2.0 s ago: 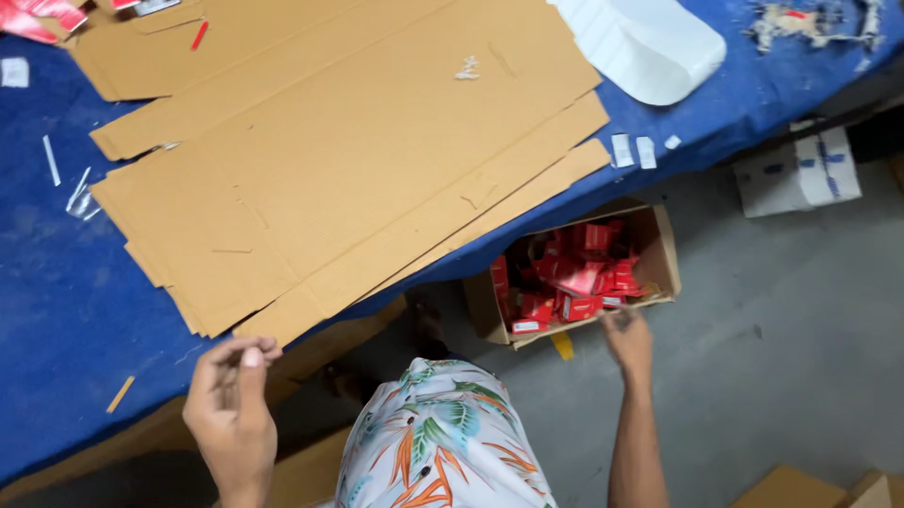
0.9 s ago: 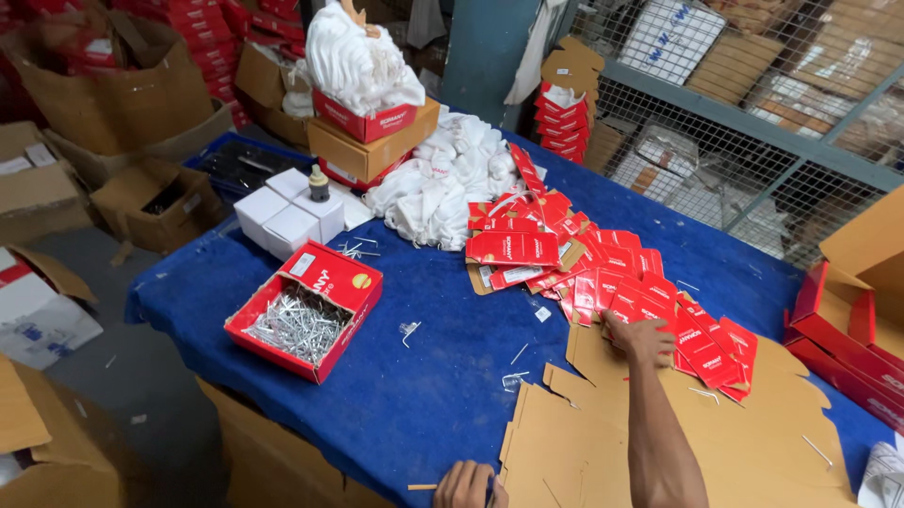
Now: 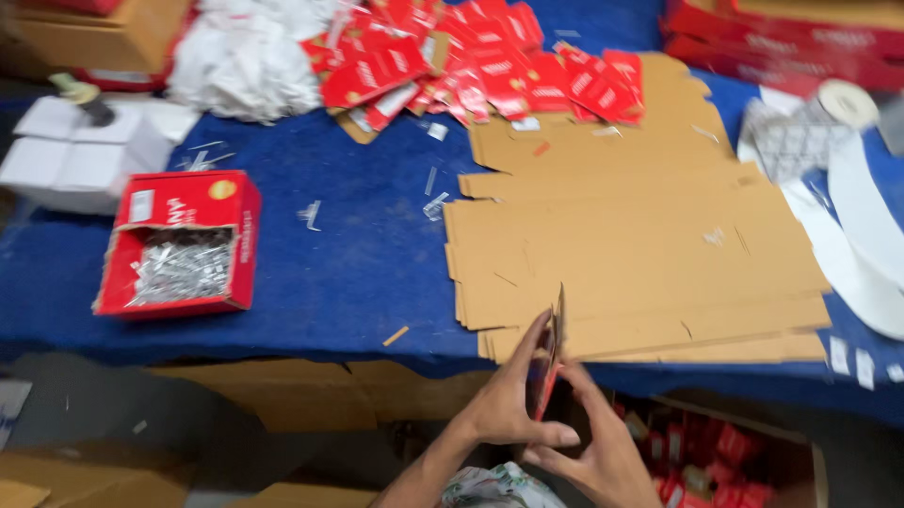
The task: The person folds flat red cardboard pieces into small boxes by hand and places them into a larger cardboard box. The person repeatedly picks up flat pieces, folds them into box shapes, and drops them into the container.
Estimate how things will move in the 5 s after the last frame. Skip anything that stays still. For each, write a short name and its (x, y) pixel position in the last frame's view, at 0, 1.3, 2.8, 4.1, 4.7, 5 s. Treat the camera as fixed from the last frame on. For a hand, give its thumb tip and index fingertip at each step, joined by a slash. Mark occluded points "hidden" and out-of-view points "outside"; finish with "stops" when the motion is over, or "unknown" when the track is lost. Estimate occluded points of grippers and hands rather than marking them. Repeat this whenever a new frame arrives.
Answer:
red cardboard box: (549, 360) (617, 346) (616, 380) (639, 368) (655, 384) (664, 380)
left hand: (573, 439)/(543, 309) (616, 385)/(627, 312) (619, 370)/(619, 368) (661, 390)/(606, 329) (653, 368)/(643, 346) (654, 377)/(646, 348)
right hand: (530, 457)/(569, 364) (631, 385)/(613, 381) (643, 365)/(622, 355) (659, 377)/(633, 347) (656, 385)/(653, 360) (669, 367)/(671, 358)

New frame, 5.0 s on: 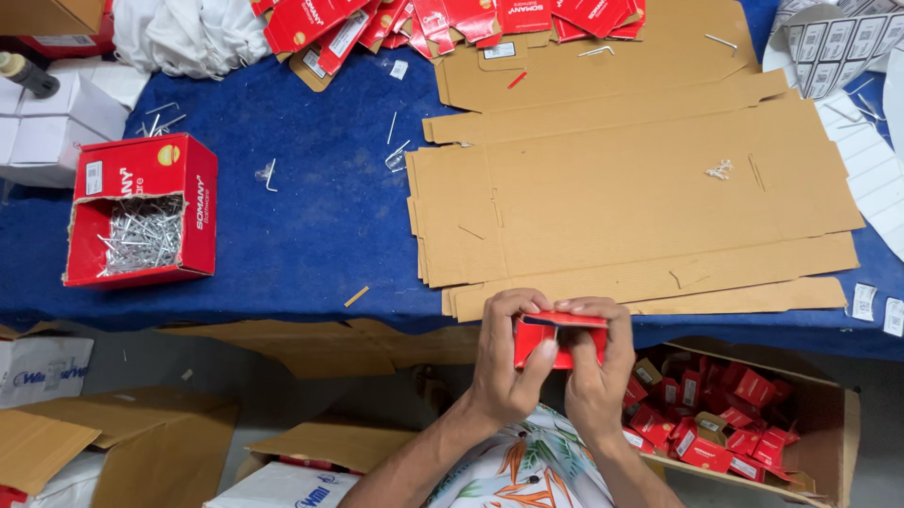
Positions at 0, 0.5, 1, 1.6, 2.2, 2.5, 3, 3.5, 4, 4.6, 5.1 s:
red cardboard box: (561, 341) (545, 348) (535, 346) (536, 337) (605, 331) (608, 342) (591, 356) (570, 367) (775, 425) hidden hidden
left hand: (542, 341)/(531, 310) (493, 321)/(517, 310) (480, 307)/(514, 304) (490, 306)/(509, 302) (529, 309)/(538, 301) (550, 332)/(553, 305) (546, 370)/(542, 321) (560, 399)/(547, 326) (550, 340)/(545, 312) (469, 249)/(464, 244) (458, 249)/(448, 250)
right hand: (578, 326)/(578, 317) (547, 356)/(552, 330) (532, 389)/(550, 321) (565, 371)/(613, 316) (595, 366)/(604, 341) (629, 385)/(611, 341) (631, 390)/(596, 334) (600, 376)/(687, 314) (769, 452)/(797, 469) (636, 279)/(636, 258) (429, 78)/(474, 25)

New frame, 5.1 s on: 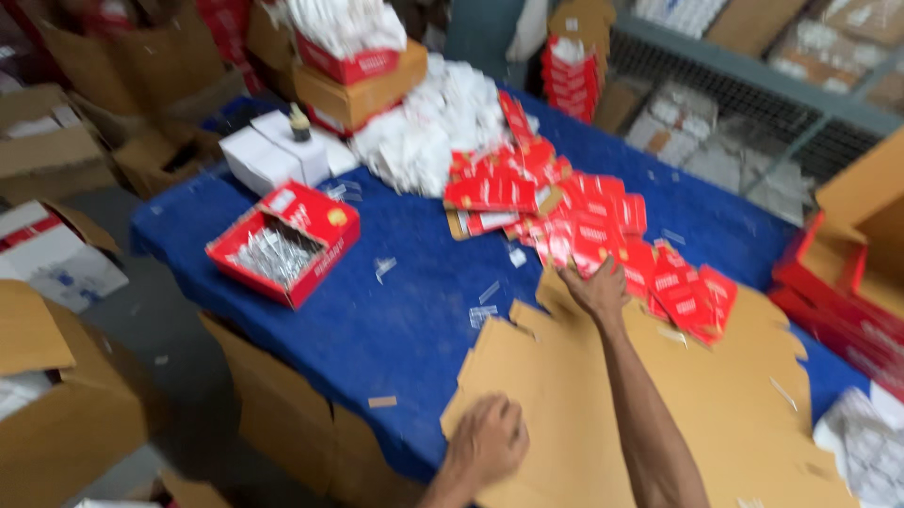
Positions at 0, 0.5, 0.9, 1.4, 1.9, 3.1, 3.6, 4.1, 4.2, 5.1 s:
red cardboard box: hidden hidden hidden hidden hidden (590, 330) (583, 400) outside outside outside
pile of flat red cardboard pieces: (579, 229) (579, 229) (592, 248) (548, 242) (536, 248) (516, 301) stops
right hand: (560, 272)/(613, 258) (565, 248)/(608, 238) (704, 325)/(748, 339) (598, 314)/(602, 296) (611, 166)/(604, 182) (625, 344)/(647, 343) (604, 403)/(620, 400) outside outside outside

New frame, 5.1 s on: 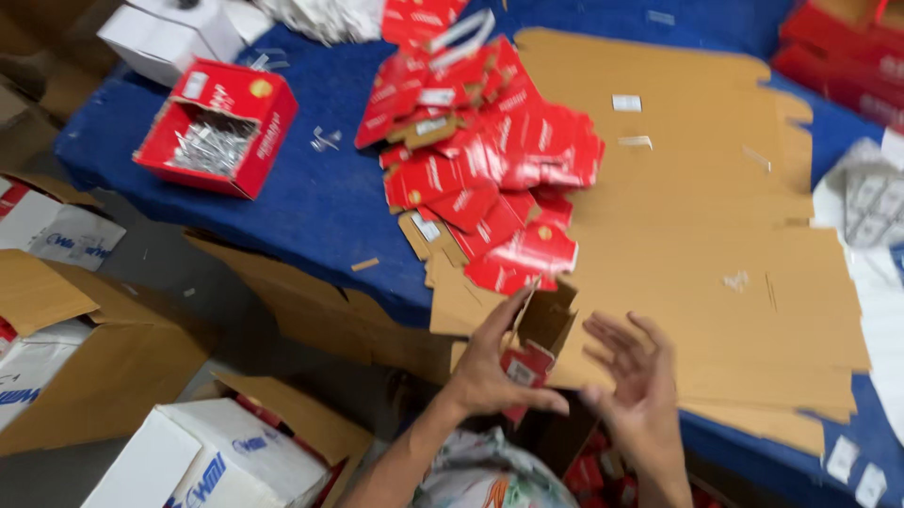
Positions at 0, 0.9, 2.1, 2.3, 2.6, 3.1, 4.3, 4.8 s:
red cardboard box: (535, 350) (508, 327) (513, 348) (512, 341) (599, 383) hidden hidden hidden
red cardboard box: (525, 260) (525, 260) (525, 260) (525, 260) (525, 260) (524, 265) (544, 338) (554, 318)
left hand: (559, 417)/(536, 294) (471, 333)/(480, 292) (463, 305)/(493, 302) (461, 297)/(495, 300) (527, 294)/(547, 296) (546, 322)/(542, 244) (551, 281)/(580, 301) (494, 283)/(521, 280)
right hand: (586, 393)/(613, 332) (536, 337)/(542, 305) (516, 345)/(529, 329) (514, 340)/(529, 322) (603, 428)/(652, 395) outside (622, 326)/(644, 306) (554, 381)/(536, 355)

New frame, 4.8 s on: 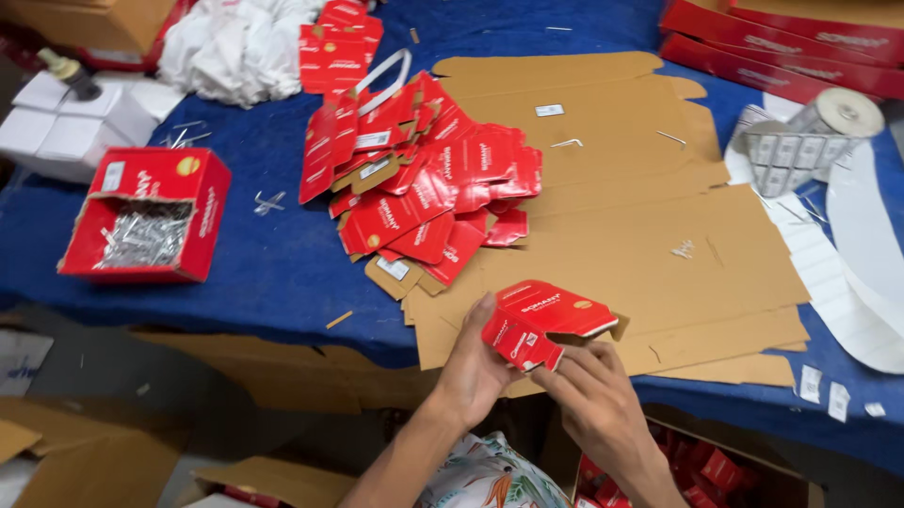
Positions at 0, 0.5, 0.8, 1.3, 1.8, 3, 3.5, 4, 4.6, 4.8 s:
red cardboard box: (547, 325) (545, 366) (536, 361) (545, 348) (542, 357) (552, 352) hidden hidden hidden hidden
red cardboard box: (421, 240) (421, 240) (421, 240) (421, 240) (421, 240) (421, 240) (436, 236) (425, 226) (507, 327) (499, 333)
left hand: (484, 306)/(503, 294) (524, 444)/(524, 295) (531, 418)/(533, 319) (517, 342)/(515, 319) (527, 360)/(523, 321) (514, 301)/(540, 318) (471, 255)/(422, 210) (430, 254)/(423, 251) (484, 360)/(475, 281) (509, 397)/(514, 297)
right hand: (563, 385)/(541, 365) (589, 423)/(560, 400) (571, 368)/(603, 317) (565, 360)/(565, 320) (559, 346)/(564, 332) (538, 386)/(562, 326) unknown

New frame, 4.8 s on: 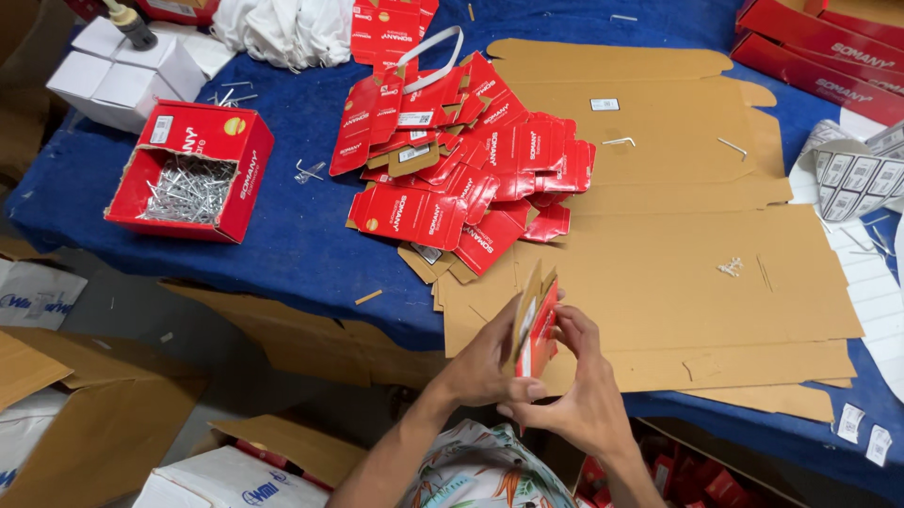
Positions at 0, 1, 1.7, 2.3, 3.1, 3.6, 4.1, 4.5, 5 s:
red cardboard box: (534, 327) (557, 328) (568, 342) (569, 345) (572, 336) (559, 352) (717, 404) outside hidden
flat red cardboard piece: (407, 216) (407, 216) (407, 216) (407, 216) (407, 216) (407, 216) (407, 216) (410, 203) (402, 270)
left hand: (541, 393)/(551, 291) (563, 402)/(548, 273) (557, 374)/(537, 293) (541, 338)/(549, 309) (548, 319)/(558, 305) (528, 324)/(549, 325) (528, 268)/(506, 235) (406, 239)/(404, 178) (435, 292)/(432, 269)
right hand: (505, 408)/(561, 299) (566, 342)/(542, 345) (596, 375)/(581, 313) (600, 351)/(595, 316) (630, 355)/(605, 328) (561, 346)/(577, 337) (727, 400)/(749, 382) outside (590, 413)/(603, 376)

